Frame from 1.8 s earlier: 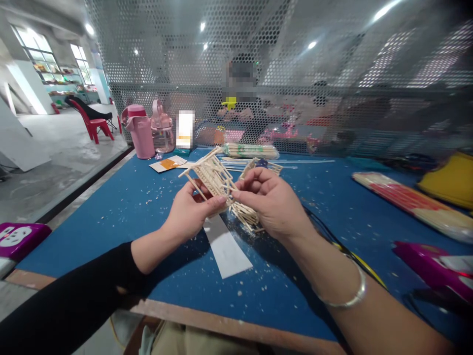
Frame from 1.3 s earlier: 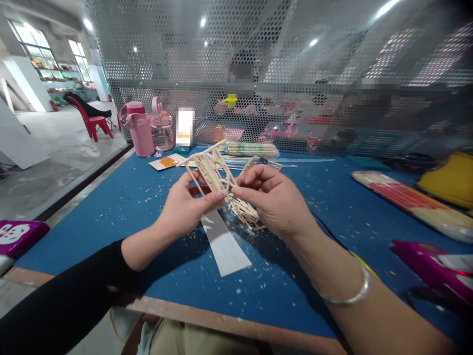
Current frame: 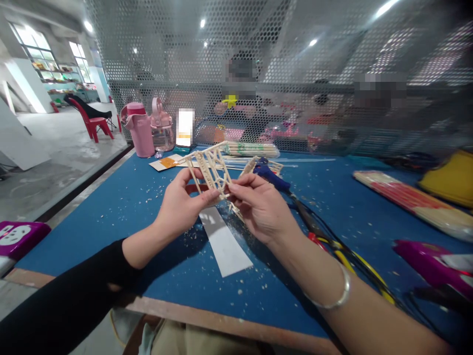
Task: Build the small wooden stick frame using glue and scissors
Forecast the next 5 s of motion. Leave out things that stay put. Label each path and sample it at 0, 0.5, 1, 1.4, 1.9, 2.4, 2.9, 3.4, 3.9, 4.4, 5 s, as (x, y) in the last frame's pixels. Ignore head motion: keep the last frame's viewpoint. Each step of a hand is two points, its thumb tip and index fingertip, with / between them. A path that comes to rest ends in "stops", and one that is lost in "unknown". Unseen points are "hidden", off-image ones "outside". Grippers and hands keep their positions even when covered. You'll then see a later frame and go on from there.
short wooden stick: (226, 184) (226, 187) (226, 185) (226, 183) (225, 181) (242, 175) (228, 183) stops
right hand: (225, 185)/(238, 184) (226, 185)/(238, 178) (225, 187)/(242, 176) (228, 187)/(240, 175) (229, 183)/(228, 187) (245, 179)/(242, 180) (231, 185)/(230, 190) (231, 183)/(230, 188) (232, 182)/(231, 188) (227, 182)/(229, 185) (226, 184)/(240, 178)

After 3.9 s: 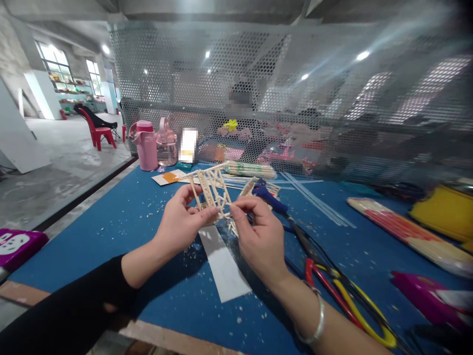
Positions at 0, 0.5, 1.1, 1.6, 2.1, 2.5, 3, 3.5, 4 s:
wooden stick frame: (210, 189) (210, 189) (212, 189) (212, 190) (220, 186) (217, 190) (229, 184) (233, 193) (225, 194)
left hand: (219, 207)/(204, 194) (218, 207)/(203, 194) (220, 207)/(204, 196) (220, 208)/(205, 196) (204, 191)/(187, 181) (214, 209)/(197, 201) (218, 194)/(213, 193) (223, 206)/(200, 188) (219, 205)/(202, 195)
right hand: (233, 204)/(232, 209) (228, 203)/(230, 206) (227, 205)/(241, 200) (226, 206)/(235, 195) (226, 198)/(241, 189) (221, 206)/(233, 192) (223, 204)/(232, 188) (212, 212)/(217, 198) (204, 216)/(219, 196)

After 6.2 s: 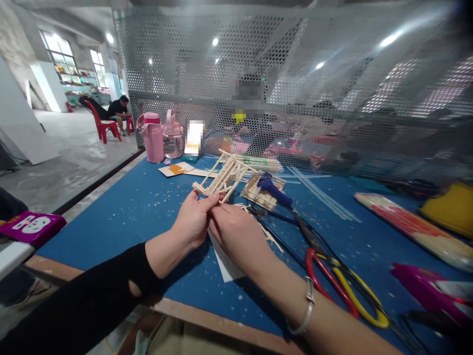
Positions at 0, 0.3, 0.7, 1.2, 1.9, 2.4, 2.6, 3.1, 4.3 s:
wooden stick frame: (225, 177) (224, 177) (228, 180) (231, 180) (238, 186) (237, 187) (236, 187) (234, 188) (239, 192)
short wooden stick: (221, 200) (221, 199) (236, 197) (229, 198) hidden hidden hidden hidden hidden
left hand: (223, 193)/(214, 188) (223, 194)/(213, 187) (226, 198)/(214, 186) (237, 200)/(218, 181) (237, 202)/(208, 168) (238, 199)/(207, 173) (240, 197)/(207, 175) (238, 198)/(211, 177) (230, 197)/(206, 176)
right hand: (213, 216)/(209, 218) (223, 202)/(218, 206) (241, 192)/(240, 194) (239, 199)/(227, 198) (248, 195)/(241, 196) (239, 198)/(231, 195) (239, 197)/(231, 196) (245, 200)/(242, 196) (254, 208)/(262, 181)

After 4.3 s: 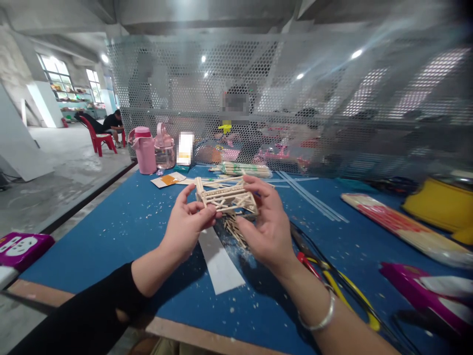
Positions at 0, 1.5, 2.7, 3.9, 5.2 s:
wooden stick frame: (226, 199) (222, 199) (189, 190) stops
white sandpaper strip: (220, 262) (220, 262) (220, 263) (219, 262) (227, 256)
left hand: (216, 205)/(195, 185) (208, 202)/(200, 185) (210, 246)/(213, 217) (213, 251)/(209, 207) unknown

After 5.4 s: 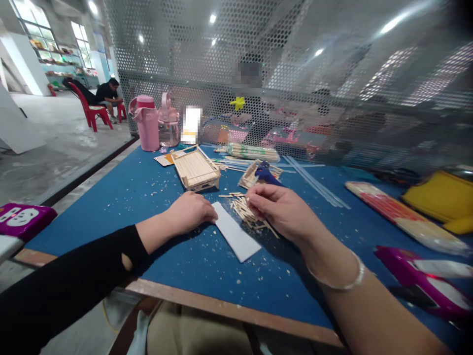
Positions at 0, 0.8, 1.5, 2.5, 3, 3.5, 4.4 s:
white sandpaper strip: (236, 234) (237, 237) (232, 247) (232, 248) (232, 245) stops
left hand: (214, 217)/(214, 220) (210, 210)/(215, 215) (225, 240)/(221, 187) (227, 242)/(220, 184) (222, 211)/(222, 200) (222, 204)/(226, 207) (219, 225)/(216, 186)
right hand: (245, 193)/(246, 201) (246, 191)/(249, 198) (220, 216)/(220, 223) (223, 212)/(222, 219) (222, 206)/(219, 216) (223, 200)/(223, 216) (223, 210)/(222, 216)

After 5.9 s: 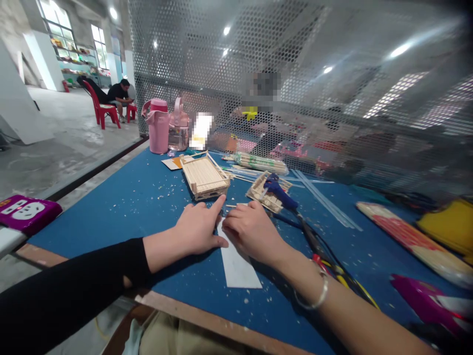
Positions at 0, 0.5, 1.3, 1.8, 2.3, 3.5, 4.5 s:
left hand: (226, 244)/(223, 195) (226, 245)/(222, 196) (239, 224)/(239, 219) (237, 219)/(236, 215) (228, 242)/(225, 192) (227, 241)/(224, 196) (228, 237)/(219, 190)
right hand: (222, 222)/(223, 229) (224, 221)/(224, 229) (234, 217)/(233, 230) (234, 212)/(229, 224) (225, 221)/(222, 224) (232, 222)/(231, 229) (220, 219)/(219, 224)

